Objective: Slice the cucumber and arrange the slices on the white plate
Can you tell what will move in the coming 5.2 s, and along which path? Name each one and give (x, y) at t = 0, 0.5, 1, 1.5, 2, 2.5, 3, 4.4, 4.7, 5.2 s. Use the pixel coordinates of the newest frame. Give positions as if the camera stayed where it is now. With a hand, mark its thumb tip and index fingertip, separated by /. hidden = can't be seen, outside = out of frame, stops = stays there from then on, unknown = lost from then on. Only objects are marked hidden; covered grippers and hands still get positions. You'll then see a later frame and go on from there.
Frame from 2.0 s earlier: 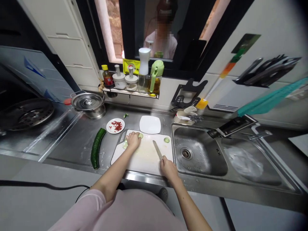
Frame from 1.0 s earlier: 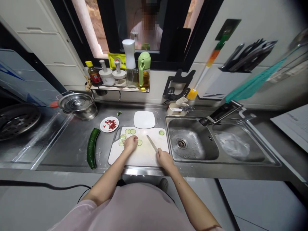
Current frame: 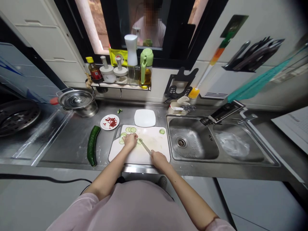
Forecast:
kitchen knife with black handle: (148, 151) (148, 150) (147, 149) (147, 150) (148, 149) (150, 152) (153, 156) (156, 146) stops
thin cucumber slice: (140, 141) (140, 141) (139, 141) (139, 141) (139, 141) (139, 141) (140, 142) (122, 143) stops
left hand: (135, 138)/(137, 138) (136, 138)/(138, 138) (135, 138)/(138, 138) (136, 138)/(138, 138) (136, 138)/(138, 138) (135, 138)/(138, 138) (136, 138)/(138, 138) (118, 143)/(119, 142) (124, 138)/(125, 135) (132, 131)/(132, 128)
right hand: (153, 155)/(152, 155) (153, 154)/(151, 154) (153, 154)/(151, 154) (153, 155)/(151, 154) (152, 155)/(150, 154) (155, 158)/(153, 157) (157, 160)/(157, 161) (158, 151)/(159, 152) stops

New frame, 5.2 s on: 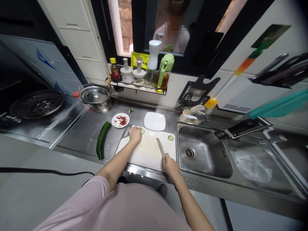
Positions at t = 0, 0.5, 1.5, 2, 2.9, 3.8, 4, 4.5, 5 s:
kitchen knife with black handle: (163, 153) (163, 152) (157, 157) (156, 156) (156, 156) (156, 155) (159, 161) (165, 155) (165, 152)
thin cucumber slice: (142, 132) (148, 139) (149, 145) (149, 145) (149, 145) (149, 145) (149, 144) (150, 146) (133, 145)
left hand: (141, 132)/(141, 130) (145, 138)/(145, 136) (146, 142)/(147, 141) (146, 142)/(147, 141) (146, 142)/(147, 141) (146, 142)/(147, 141) (146, 142)/(148, 141) (147, 144)/(149, 143) (132, 145)/(131, 145)
right hand: (165, 157)/(165, 158) (164, 158)/(164, 158) (160, 162)/(160, 162) (160, 163)/(159, 162) (160, 163)/(159, 161) (160, 163)/(159, 162) (163, 167)/(162, 166) (167, 161)/(167, 162) (167, 158)/(167, 159)

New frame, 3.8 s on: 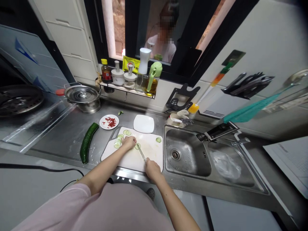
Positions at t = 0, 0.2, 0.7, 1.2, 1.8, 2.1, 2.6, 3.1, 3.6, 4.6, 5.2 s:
kitchen knife with black handle: (144, 157) (147, 162) (153, 156) (152, 153) (151, 154) (152, 154) (151, 154) (151, 154) (145, 154) stops
thin cucumber slice: (138, 146) (138, 146) (138, 147) (121, 147) hidden hidden hidden hidden hidden hidden hidden
thin cucumber slice: (128, 133) (128, 133) (128, 133) (128, 133) (128, 133) (128, 133) (130, 133) (136, 145) stops
left hand: (135, 144)/(136, 143) (135, 144)/(136, 143) (136, 145)/(137, 145) (121, 147)/(119, 147) (125, 137)/(125, 133) (128, 134)/(127, 132) (129, 133)/(129, 132) (134, 142)/(136, 141) (133, 143)/(134, 141) stops
right hand: (148, 164)/(147, 163) (150, 168)/(149, 168) (155, 162)/(154, 163) (154, 159)/(154, 160) (153, 159)/(153, 158) (154, 159)/(153, 160) (154, 160)/(153, 160) (153, 159)/(153, 160) (148, 159)/(148, 160) stops

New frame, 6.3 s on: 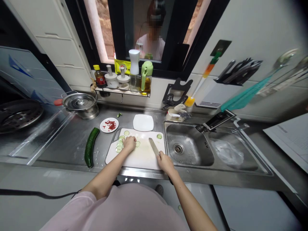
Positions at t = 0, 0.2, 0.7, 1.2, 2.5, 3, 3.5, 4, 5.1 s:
kitchen knife with black handle: (156, 151) (156, 152) (155, 151) (155, 150) (155, 151) (155, 151) (150, 154) (147, 156) (147, 155)
thin cucumber slice: (138, 144) (138, 144) (133, 146) (120, 151) hidden (118, 151) stops
thin cucumber slice: (127, 133) (127, 133) (127, 133) (127, 133) (128, 133) (139, 141) (140, 146) stops
left hand: (134, 143)/(136, 142) (134, 142)/(136, 142) (131, 146)/(132, 144) (116, 150)/(118, 149) (125, 133)/(126, 132) (135, 141)/(136, 139) (135, 144)/(136, 143) stops
right hand: (158, 155)/(159, 156) (158, 156)/(159, 156) (157, 155)/(158, 155) (157, 155)/(158, 155) (157, 155)/(158, 156) (157, 155)/(157, 156) (153, 158)/(153, 159) (150, 160)/(151, 161) (153, 163)/(151, 160)

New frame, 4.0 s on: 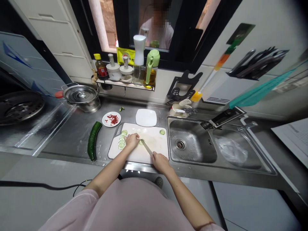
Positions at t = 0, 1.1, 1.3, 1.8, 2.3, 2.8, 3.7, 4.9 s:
kitchen knife with black handle: (150, 152) (149, 151) (150, 151) (152, 151) (150, 150) (154, 155) (156, 153) (161, 147)
thin cucumber slice: (141, 142) (142, 141) (142, 142) (142, 142) (142, 142) (142, 142) (139, 143) (123, 140)
left hand: (138, 139)/(139, 138) (138, 139)/(139, 138) (138, 139)/(141, 138) (139, 139)/(142, 139) (139, 139)/(142, 139) (139, 138)/(142, 139) (136, 142)/(136, 141) (125, 137)/(126, 135)
right hand: (153, 156)/(153, 157) (156, 158)/(153, 156) (156, 158)/(154, 156) (159, 160)/(157, 158) (156, 157)/(155, 156) (158, 160)/(157, 161) (159, 156)/(160, 157) (163, 149)/(166, 149)

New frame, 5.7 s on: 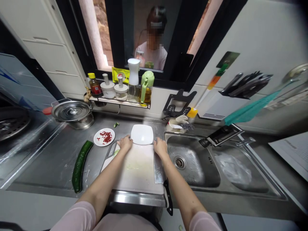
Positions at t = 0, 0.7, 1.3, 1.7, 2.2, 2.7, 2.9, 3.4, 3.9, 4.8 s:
white square plate: (142, 134) (142, 133) (139, 158) (137, 164) stops
thin cucumber slice: hidden hidden hidden hidden hidden hidden hidden (112, 171) (113, 171) (123, 168)
left hand: (131, 140)/(131, 137) (130, 139)/(131, 137) (121, 165)/(123, 162) (119, 171)/(122, 168) (119, 171)/(121, 168) (120, 172)/(121, 167) (120, 171)/(120, 166) (109, 172)/(107, 168) (111, 172)/(108, 173) (122, 166)/(119, 165)
right hand: (156, 141)/(157, 140) (153, 138)/(152, 137) (153, 163)/(152, 161) (151, 169)/(151, 166) (151, 170)/(150, 166) (151, 170)/(151, 164) (151, 169)/(152, 163) (151, 169)/(152, 162) (152, 169)/(154, 162) (139, 163)/(137, 161)

